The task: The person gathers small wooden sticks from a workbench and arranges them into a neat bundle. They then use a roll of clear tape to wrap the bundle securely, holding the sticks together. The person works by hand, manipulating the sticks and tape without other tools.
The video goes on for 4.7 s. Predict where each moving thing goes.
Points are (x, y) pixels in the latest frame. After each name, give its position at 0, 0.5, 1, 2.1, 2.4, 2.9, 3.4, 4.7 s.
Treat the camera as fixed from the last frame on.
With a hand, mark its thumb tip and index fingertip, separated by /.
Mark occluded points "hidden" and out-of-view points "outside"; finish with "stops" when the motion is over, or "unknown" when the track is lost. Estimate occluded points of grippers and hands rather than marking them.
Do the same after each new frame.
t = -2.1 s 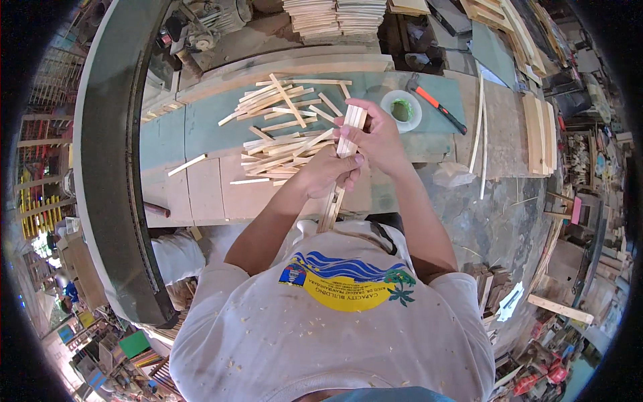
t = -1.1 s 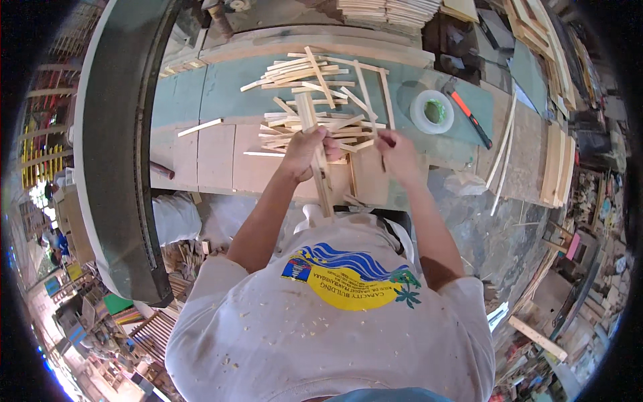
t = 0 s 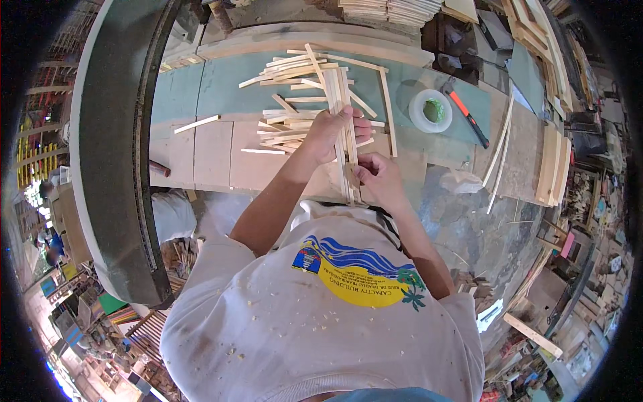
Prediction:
bundle of wooden sticks: (343, 136) (349, 138) (365, 158) (357, 182) (343, 179) (342, 179) (342, 179) (334, 177)
left hand: (348, 105)/(358, 115) (358, 110)/(364, 123) (363, 161)/(359, 155) (320, 169)/(328, 159) (347, 193)/(358, 180) (340, 190)/(351, 179) (341, 189)/(353, 177) (337, 188)/(346, 175)
right hand: (355, 168)/(356, 161) (347, 180)/(357, 176) (389, 169)/(396, 150) (399, 200)/(399, 183) (380, 191)/(379, 174) (383, 194)/(391, 174) (380, 192)/(388, 179) (379, 192)/(383, 182)

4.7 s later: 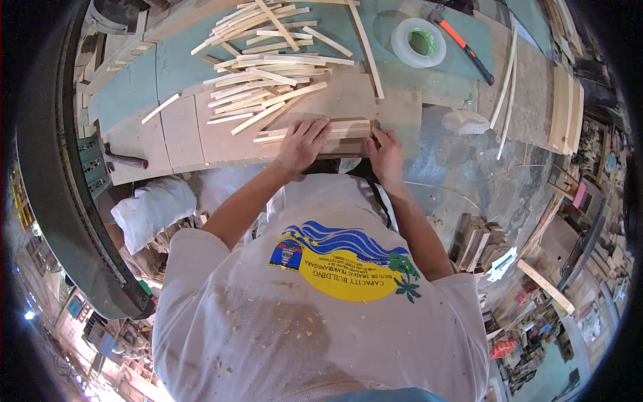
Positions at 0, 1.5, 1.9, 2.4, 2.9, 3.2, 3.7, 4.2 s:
thin pale wooden stick: hidden hidden hidden hidden (259, 56) (265, 56) (315, 112) (321, 124)
right hand: (371, 140)/(374, 129) (315, 60)/(312, 50) (286, 80)/(282, 50) (306, 50)/(301, 30) (301, 73)/(304, 65) (307, 65)/(311, 60) (357, 120)/(354, 114) (353, 131)/(345, 123)

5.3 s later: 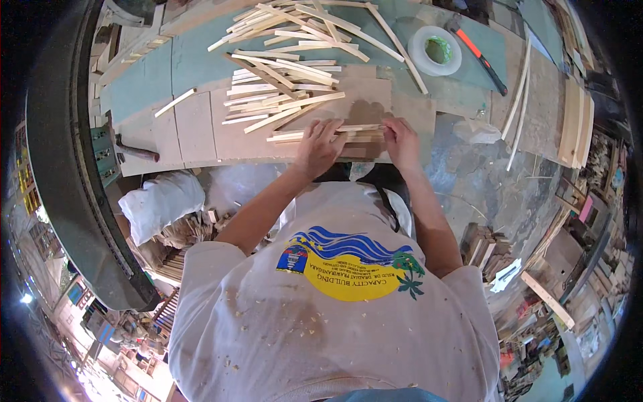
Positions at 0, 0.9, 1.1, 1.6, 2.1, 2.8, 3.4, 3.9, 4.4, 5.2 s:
thin pale wooden stick: (337, 129) (294, 128) (314, 124) (324, 130) hidden hidden hidden hidden hidden hidden
thin pale wooden stick: hidden hidden hidden hidden (306, 69) (323, 75) (332, 127) (327, 130) hidden hidden
brownish wooden stick: (265, 73) (265, 73) (265, 73) (265, 73) (265, 73) (265, 73) (265, 73) (265, 73) (265, 73) (351, 117)
left hand: (340, 148)/(345, 135) (284, 118)/(285, 113) (300, 130)/(307, 129) (340, 147)/(344, 122) (339, 143)/(345, 128) (344, 146)/(349, 125) (339, 146)/(337, 122) (340, 144)/(335, 128) (343, 143)/(339, 126) (342, 139)/(340, 121)
right hand: (388, 131)/(386, 121) (348, 161)/(347, 152) (366, 141)/(362, 132) (369, 134)/(365, 126) (365, 128)/(363, 118) (359, 90)/(355, 84) (380, 137)/(378, 130) (381, 134)/(377, 123) (339, 115)/(339, 99) (416, 121)/(413, 115)

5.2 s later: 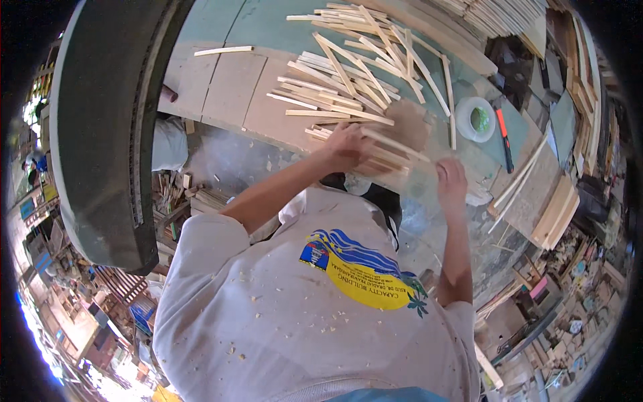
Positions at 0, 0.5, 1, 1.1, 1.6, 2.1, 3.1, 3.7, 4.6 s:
brownish wooden stick: (390, 144) (374, 162) (370, 150) (370, 150) hidden hidden hidden hidden hidden
thin tan wooden stick: hidden (335, 65) (335, 65) (335, 65) (335, 65) (335, 65) (332, 58) (377, 56) (387, 78)
left hand: (368, 158)/(372, 141) (363, 137)/(353, 137) (364, 160)/(370, 140) stops
right hand: (439, 168)/(439, 162) (420, 183)/(418, 175) (399, 173)/(399, 167) (397, 171)/(398, 166) (397, 168)/(397, 158) (394, 171)/(400, 155) (344, 84)/(351, 79) (382, 84)/(383, 82) (392, 106)/(396, 102)

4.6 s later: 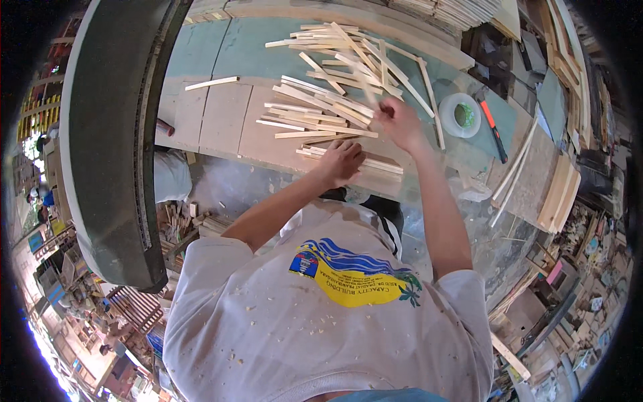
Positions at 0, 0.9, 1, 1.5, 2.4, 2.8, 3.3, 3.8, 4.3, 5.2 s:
bundle of wooden sticks: (351, 161) (352, 161) (352, 161) (353, 160) (345, 161) (350, 163) (352, 159) (352, 160) (351, 161) (351, 142)
thin tan wooden stick: (367, 90) (368, 180) (363, 177) (358, 168) hidden hidden hidden hidden hidden hidden
thin whitish wooden stick: (313, 87) (313, 87) (313, 87) (313, 87) (319, 92) (333, 94) (387, 129) (350, 177) (342, 168) hidden
left hand: (357, 176)/(363, 156) (322, 184)/(321, 181) (318, 177)/(316, 174) (321, 166)/(319, 160) (355, 171)/(357, 156) (357, 175)/(359, 155) (365, 160)/(368, 151) (342, 181)/(345, 175) (345, 174)/(348, 158) (374, 168)/(380, 154)
right hand: (377, 116)/(380, 112) (405, 182)/(404, 180) (401, 183)/(399, 181) (397, 180)/(396, 180) (366, 113)/(367, 106) (367, 114)/(370, 112) (380, 171)/(378, 170) (397, 184)/(396, 183) (394, 181)/(393, 180) (372, 170)/(378, 157)

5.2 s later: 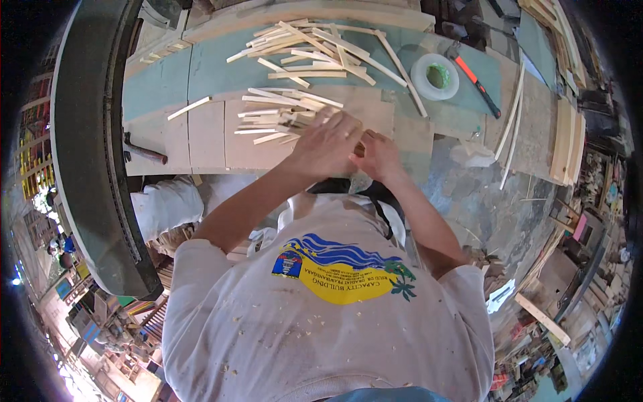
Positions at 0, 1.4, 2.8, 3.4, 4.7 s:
bundle of wooden sticks: (323, 131) (371, 143) (390, 154) (392, 154) (383, 145)
left hand: (349, 151)/(351, 136) (373, 146)/(387, 122) (381, 163)/(389, 151) (385, 163)/(391, 152) (376, 155)/(381, 142)
right hand: (355, 154)/(358, 139) (365, 144)/(371, 122) (419, 166)/(416, 158) (424, 167)/(423, 160) (446, 221)/(448, 218)

